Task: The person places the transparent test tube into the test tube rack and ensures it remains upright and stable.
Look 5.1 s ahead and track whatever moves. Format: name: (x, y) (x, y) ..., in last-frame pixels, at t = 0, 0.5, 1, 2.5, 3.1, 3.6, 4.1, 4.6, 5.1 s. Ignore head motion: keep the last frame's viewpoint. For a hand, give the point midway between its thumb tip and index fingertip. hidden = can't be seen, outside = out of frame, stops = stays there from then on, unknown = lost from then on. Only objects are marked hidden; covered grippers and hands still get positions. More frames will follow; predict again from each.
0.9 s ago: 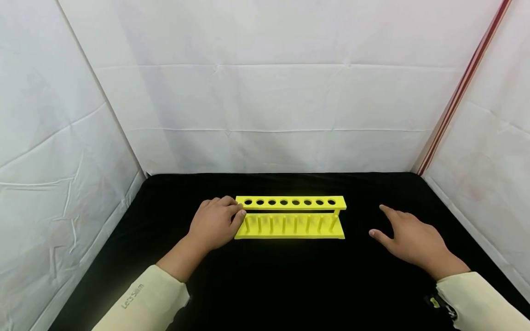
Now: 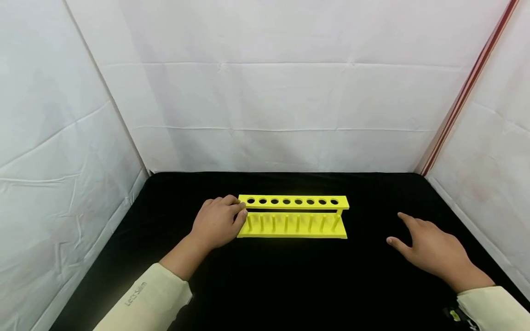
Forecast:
right hand: (380, 225) (388, 230) (397, 234) (420, 250) (429, 259) (435, 268) (437, 276) (441, 282) (440, 283)

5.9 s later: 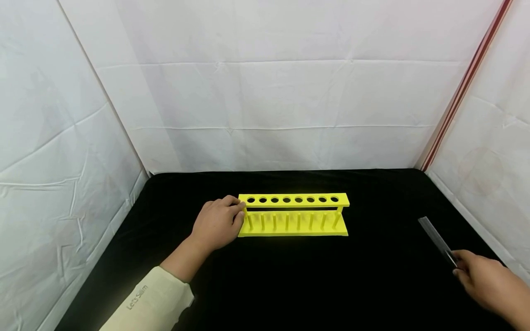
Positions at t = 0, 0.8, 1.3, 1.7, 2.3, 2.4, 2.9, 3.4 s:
transparent glass test tube: (449, 255) (450, 230) (445, 223) (437, 220) (423, 211) (422, 209) (416, 204) (411, 200)
right hand: (441, 258) (437, 232) (428, 225) (419, 221) (405, 214) (405, 213) (399, 208) (395, 206)

